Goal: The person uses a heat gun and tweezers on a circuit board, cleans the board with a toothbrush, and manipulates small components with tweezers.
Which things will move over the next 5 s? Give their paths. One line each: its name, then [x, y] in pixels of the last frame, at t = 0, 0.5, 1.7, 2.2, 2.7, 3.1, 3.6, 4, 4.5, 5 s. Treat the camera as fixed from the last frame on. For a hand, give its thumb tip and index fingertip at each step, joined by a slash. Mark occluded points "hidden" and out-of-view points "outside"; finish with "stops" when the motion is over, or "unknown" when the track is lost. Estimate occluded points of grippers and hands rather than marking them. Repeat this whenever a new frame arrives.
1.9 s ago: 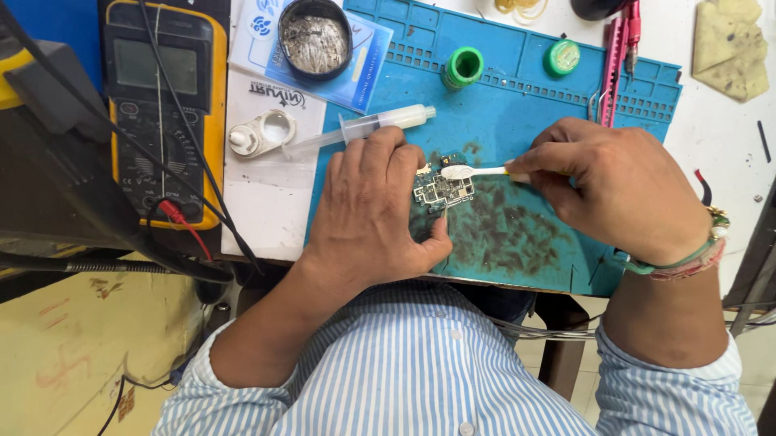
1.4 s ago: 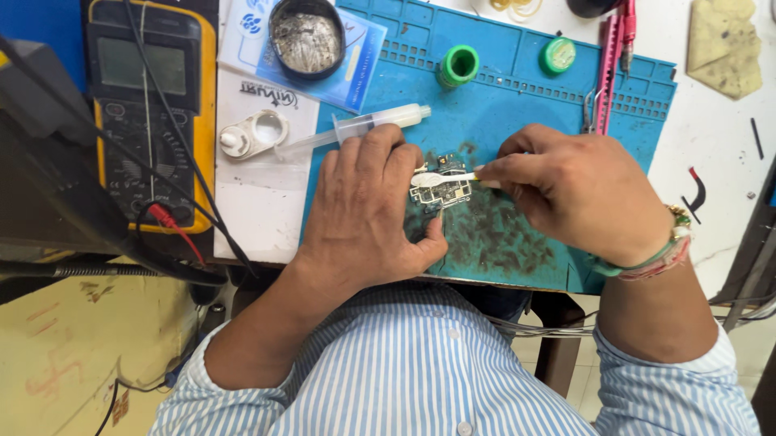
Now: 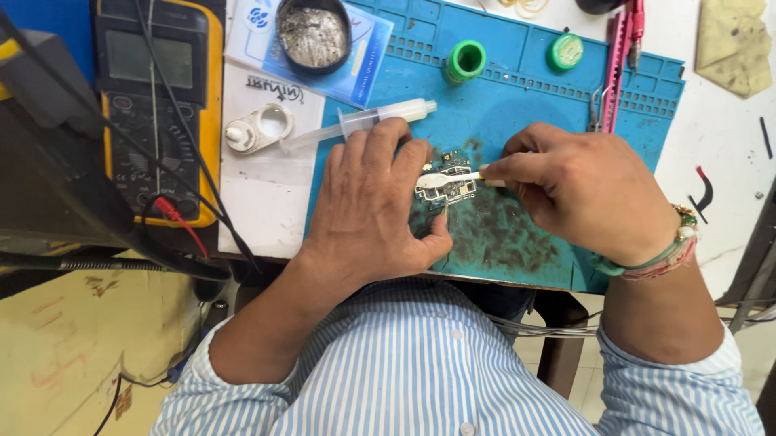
white and yellow toothbrush: [470, 176] [473, 173] [467, 181] [487, 174] [478, 171] [481, 172] [479, 175] [474, 174] [485, 175] [472, 179]

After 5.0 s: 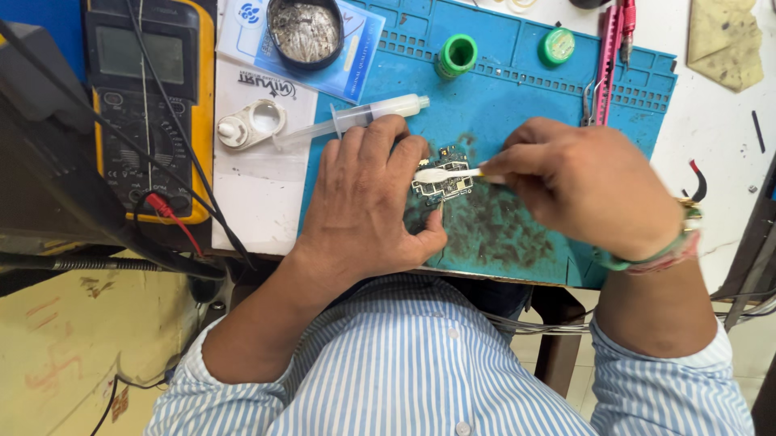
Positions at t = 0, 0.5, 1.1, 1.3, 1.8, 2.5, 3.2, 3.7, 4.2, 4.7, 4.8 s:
white and yellow toothbrush: [470, 173] [468, 170] [532, 150] [516, 147] [475, 169] [471, 174] [471, 170] [472, 170] [473, 172] [475, 169] [472, 177]
right hand: [520, 183]/[496, 172] [518, 183]/[494, 170] [548, 157]/[558, 144] [534, 152]/[545, 137] [488, 177]/[510, 164] [485, 181]/[506, 167] [481, 176]/[509, 163] [483, 175]/[510, 162] [484, 176]/[508, 163] [485, 176]/[514, 161] [485, 183]/[511, 167]

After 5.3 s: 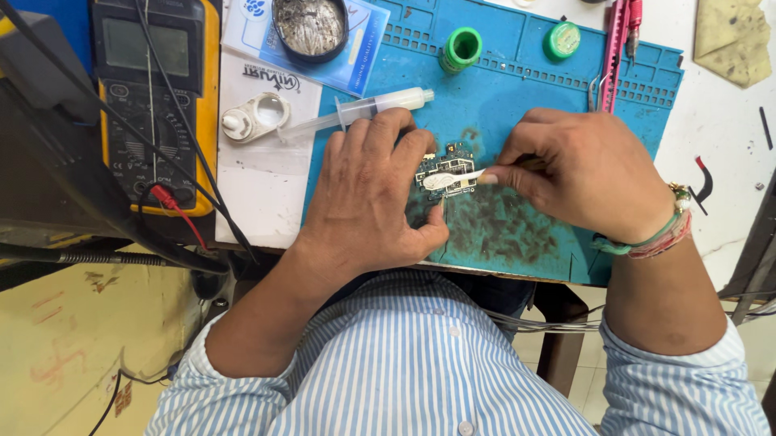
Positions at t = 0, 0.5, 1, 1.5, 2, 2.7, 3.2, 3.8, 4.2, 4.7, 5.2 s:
white and yellow toothbrush: [475, 174] [486, 170] [467, 173] [488, 160] [492, 158] [492, 163] [659, 38] [660, 65] stops
curved metal tweezers: [593, 97] [593, 97] [593, 97] [593, 97] [593, 97] [593, 97] [593, 97] [581, 145] [546, 149] [506, 158] [506, 156]
right hand: [492, 177]/[516, 164] [495, 174]/[520, 159] [484, 178]/[508, 163] [496, 165]/[525, 154] [505, 162]/[533, 151] [504, 170]/[529, 154] [649, 92]/[673, 93] [570, 148]/[591, 126] [528, 163]/[534, 143] [490, 172]/[490, 154] [488, 175]/[487, 158]

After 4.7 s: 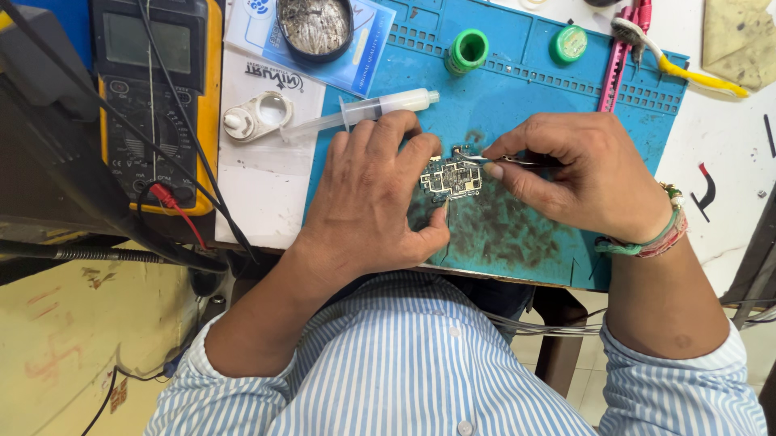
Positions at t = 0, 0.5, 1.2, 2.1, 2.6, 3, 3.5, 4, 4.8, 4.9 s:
curved metal tweezers: [515, 160] [516, 158] [515, 154] [512, 151] [535, 115] [515, 114] [545, 107] [539, 111] [554, 84] [558, 108]
left hand: [436, 214]/[431, 147] [436, 214]/[430, 149] [437, 214]/[431, 149] [437, 214]/[432, 147] [437, 214]/[432, 149] [439, 213]/[430, 148] [424, 190]/[435, 163] [428, 197]/[438, 173] [436, 182]/[440, 138] [446, 189]/[437, 128]
right hand: [496, 173]/[497, 155] [495, 176]/[494, 160] [496, 171]/[497, 153] [495, 164]/[499, 148] [521, 122]/[516, 100] [533, 135]/[508, 100] [539, 121]/[531, 91] [535, 125]/[527, 105] [542, 108]/[543, 79] [522, 128]/[548, 56]

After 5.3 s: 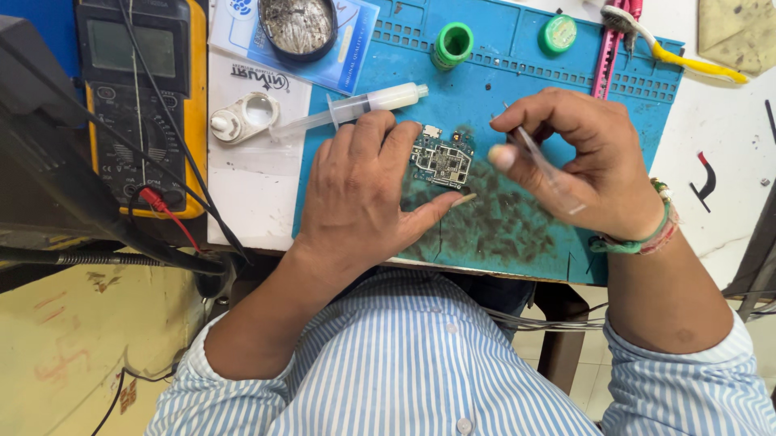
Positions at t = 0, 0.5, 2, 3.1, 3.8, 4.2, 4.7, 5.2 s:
curved metal tweezers: [542, 163] [545, 133] [524, 118] stops
right hand: [494, 158]/[499, 124] [500, 125]/[499, 117] [480, 131]/[476, 123] stops

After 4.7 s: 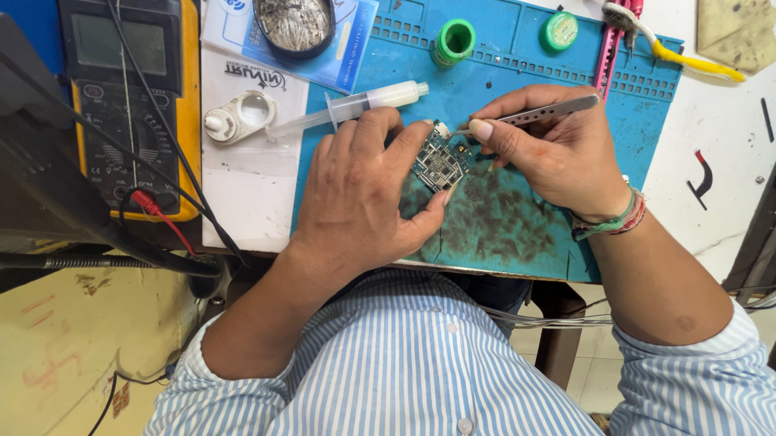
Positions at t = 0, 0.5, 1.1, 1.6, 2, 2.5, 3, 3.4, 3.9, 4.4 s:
curved metal tweezers: [527, 116] [532, 116] [532, 115] [533, 114] [533, 111] [559, 115] [553, 121] [527, 124] stops
right hand: [483, 128]/[479, 122] [483, 130]/[482, 124] [482, 129]/[482, 123] [483, 128]/[483, 122] [486, 123]/[483, 115] [514, 119]/[519, 99] [501, 135]/[501, 112] [485, 150]/[486, 139] [483, 151]/[485, 140] [481, 155]/[478, 143]

